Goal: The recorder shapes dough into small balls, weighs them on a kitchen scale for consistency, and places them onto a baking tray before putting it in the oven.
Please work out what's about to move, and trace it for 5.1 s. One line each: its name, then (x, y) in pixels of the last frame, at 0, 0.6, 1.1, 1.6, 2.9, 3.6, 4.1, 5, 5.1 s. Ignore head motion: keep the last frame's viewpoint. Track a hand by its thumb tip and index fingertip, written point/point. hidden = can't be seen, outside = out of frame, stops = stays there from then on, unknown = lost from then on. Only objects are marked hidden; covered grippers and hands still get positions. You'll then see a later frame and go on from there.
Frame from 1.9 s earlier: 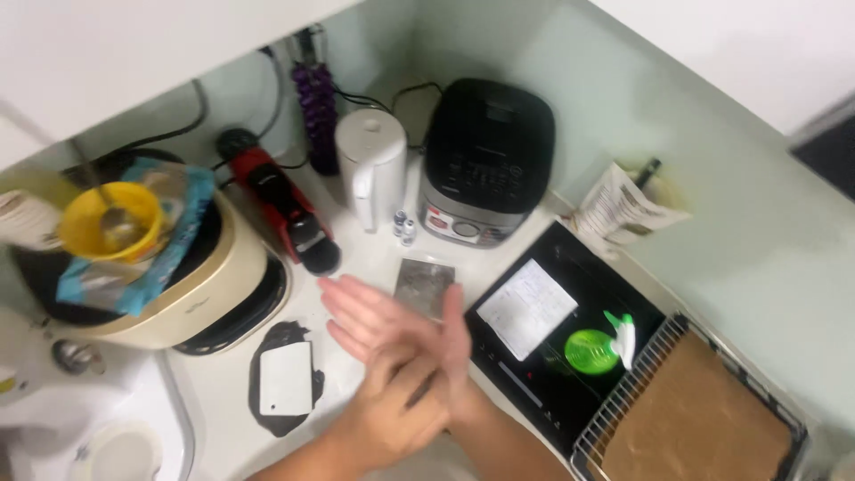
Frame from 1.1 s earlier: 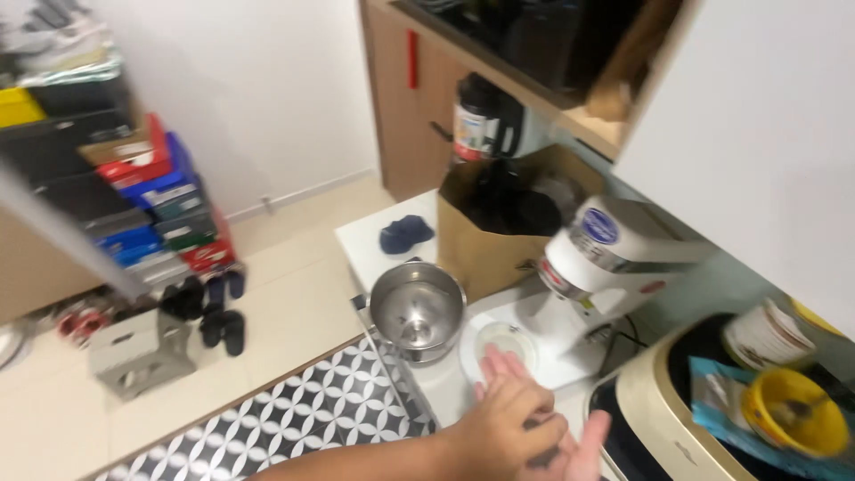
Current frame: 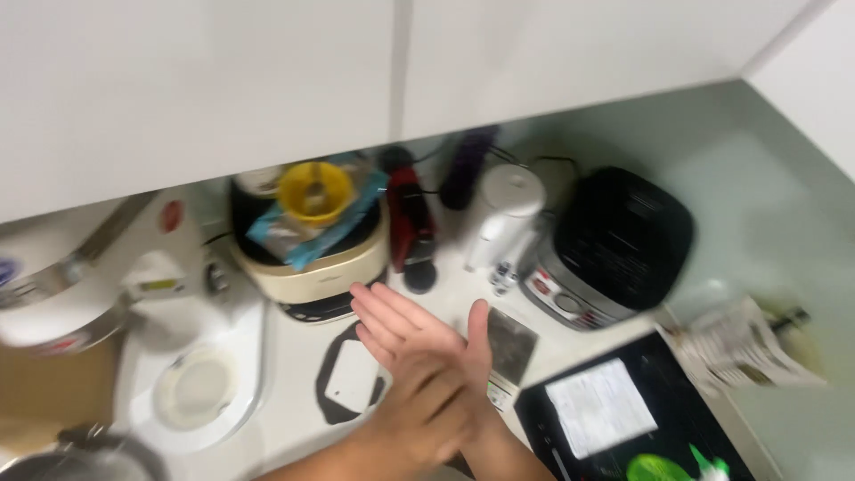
dark grey dough ball: (444, 401) (508, 432) (501, 398) (489, 433) outside outside outside outside outside
left hand: (462, 412)/(461, 394) (515, 443)/(523, 424) (517, 448)/(526, 423) (505, 466)/(516, 445) outside outside outside outside outside
right hand: (485, 301)/(369, 293) (580, 356)/(467, 308) (551, 363)/(476, 322) (597, 394)/(484, 327) outside outside outside/(605, 479) outside/(574, 459) outside/(588, 454)

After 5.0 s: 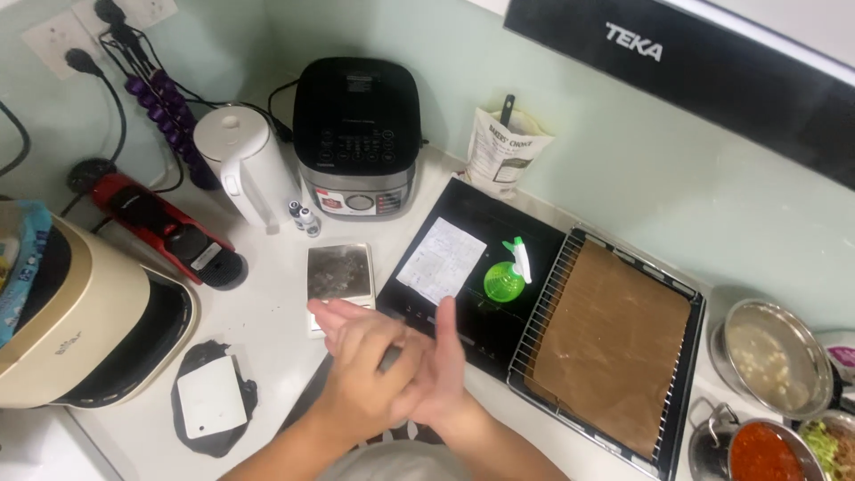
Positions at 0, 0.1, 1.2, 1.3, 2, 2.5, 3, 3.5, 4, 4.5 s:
dark grey dough ball: (389, 358) (427, 383) (419, 367) (442, 389) (462, 399) (470, 370) (524, 363) (600, 278) (599, 265) (593, 268)
left hand: (432, 382)/(429, 358) (445, 388)/(443, 369) (462, 386)/(459, 369) (469, 393)/(467, 373) (481, 405)/(482, 387) (485, 405)/(479, 335) (537, 377)/(537, 356) (611, 294)/(611, 275) (599, 282)/(610, 266) (492, 375)/(489, 365)
right hand: (463, 289)/(335, 302) (474, 283)/(346, 291) (494, 302)/(373, 307) (492, 302)/(371, 304) (515, 300)/(393, 300) (524, 300)/(422, 298) (568, 347)/(567, 335) (552, 375)/(598, 345) (552, 373)/(598, 345) (559, 351)/(588, 338)

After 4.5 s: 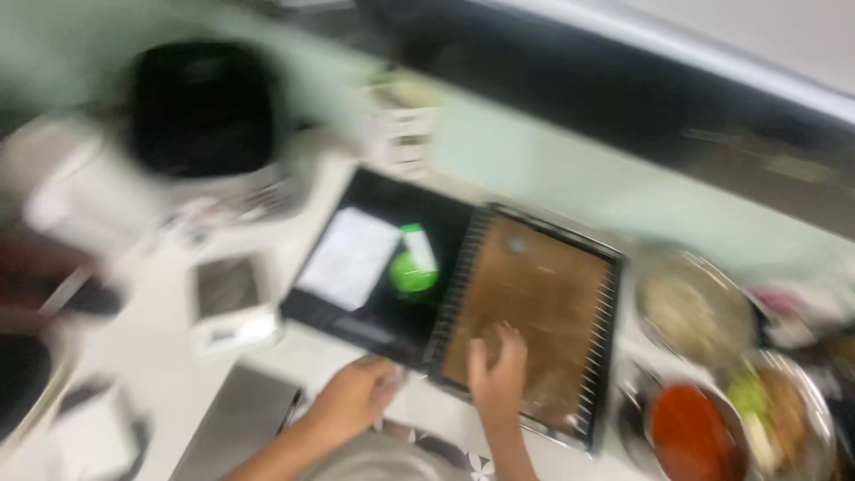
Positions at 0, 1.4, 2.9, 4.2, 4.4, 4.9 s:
white plastic dough scraper: (94, 434) (101, 402) (118, 445) (126, 361) (181, 300) (112, 301)
left hand: (388, 383)/(387, 372) (103, 413)/(88, 415) (112, 459)/(102, 458) (132, 368)/(116, 356) (186, 310)/(174, 303) (127, 306)/(107, 304)
right hand: (466, 344)/(496, 326) (124, 427)/(119, 410) (133, 435)/(124, 420) (222, 301)/(219, 284) (227, 299)/(226, 288) (204, 312)/(200, 304)

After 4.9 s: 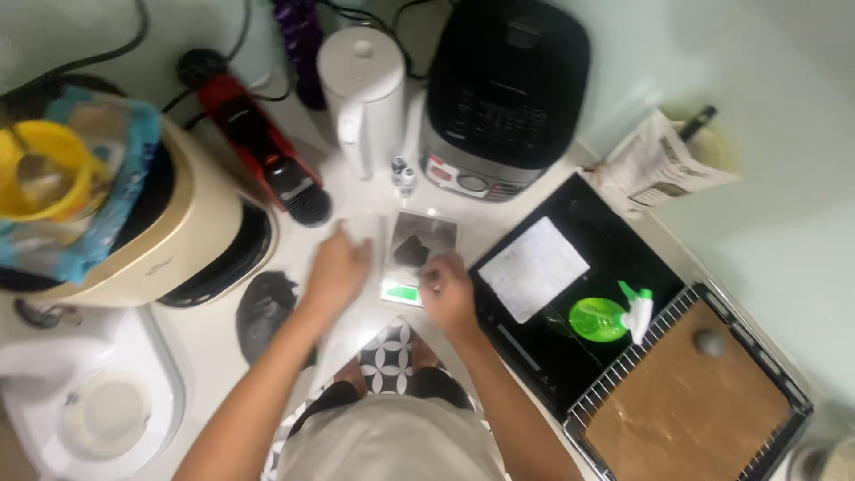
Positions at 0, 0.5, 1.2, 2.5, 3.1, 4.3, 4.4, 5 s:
dark grey dough ball: (410, 251) (410, 251) (424, 278) (382, 351) (379, 346) (374, 368) (384, 370) (363, 355)
white plastic dough scraper: (359, 235) (254, 338) (252, 346) stops
left hand: (368, 246)/(346, 230) (263, 331)/(226, 310) (425, 286)/(430, 266) (414, 369)/(410, 355) (400, 357)/(389, 334) (412, 384)/(399, 363) (415, 383)/(400, 360) (404, 389)/(390, 367)
right hand: (420, 278)/(423, 271) (316, 358)/(303, 319) (451, 287)/(431, 274) (426, 278)/(291, 272) (439, 271)/(306, 264) (439, 273)/(290, 279) (430, 284)/(280, 285) (427, 290)/(288, 290)

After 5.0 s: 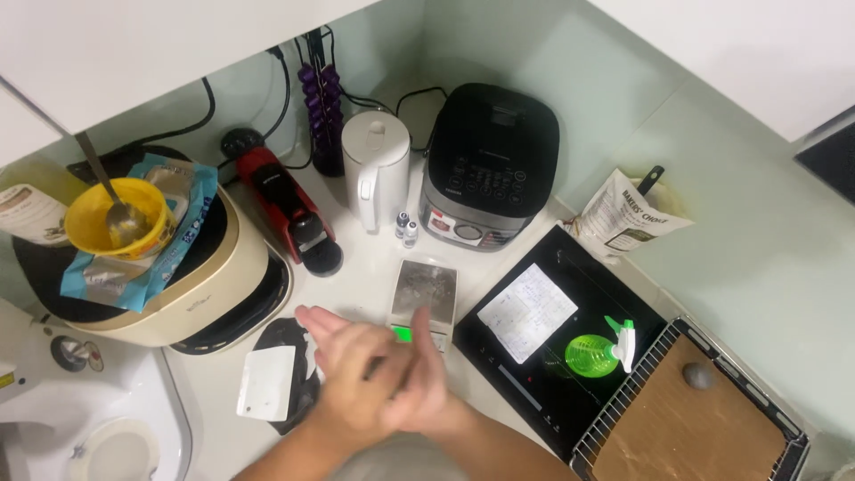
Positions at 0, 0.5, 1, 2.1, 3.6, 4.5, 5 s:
dark grey dough ball: (382, 370) (400, 405) (380, 370) (387, 394) (397, 383) (405, 385) (377, 357)
left hand: (420, 395)/(409, 371) (429, 402)/(426, 386) (410, 382)/(401, 361) (419, 396)/(410, 377) (422, 377)/(413, 362) (424, 385)/(419, 370) (410, 382)/(401, 353)
right hand: (441, 296)/(325, 304) (447, 285)/(328, 292) (426, 293)/(307, 307) (431, 291)/(316, 302) (428, 279)/(317, 290) (433, 279)/(323, 288) (424, 310)/(339, 315)

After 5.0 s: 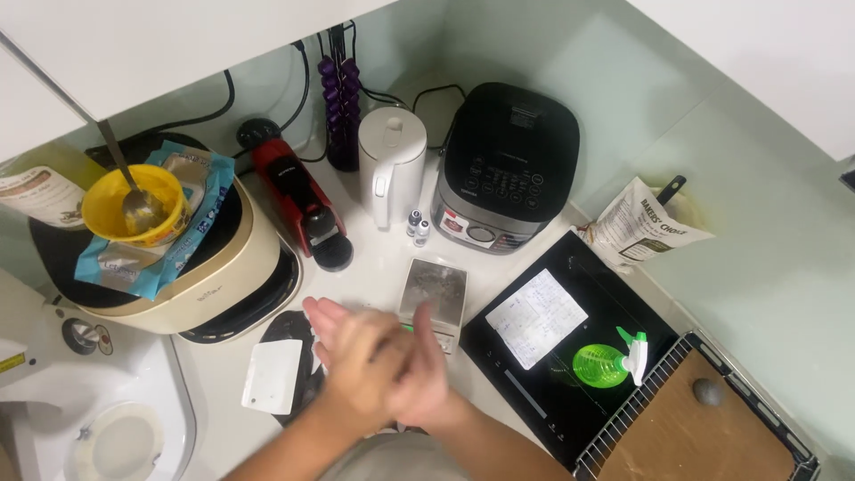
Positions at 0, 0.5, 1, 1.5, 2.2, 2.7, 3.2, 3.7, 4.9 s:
dark grey dough ball: (386, 353) (397, 379) (415, 373) (394, 357) (443, 429) outside outside outside (775, 467)
left hand: (419, 380)/(411, 350) (434, 386)/(427, 361) (436, 376)/(428, 351) (430, 375)/(426, 353) (456, 444)/(459, 430) outside outside outside (765, 480)/(785, 468)
right hand: (434, 307)/(350, 308) (454, 287)/(345, 289) (454, 287)/(338, 290) (468, 284)/(346, 285) (524, 391)/(409, 331) (632, 480)/(505, 390) outside/(648, 459) outside/(693, 477) outside

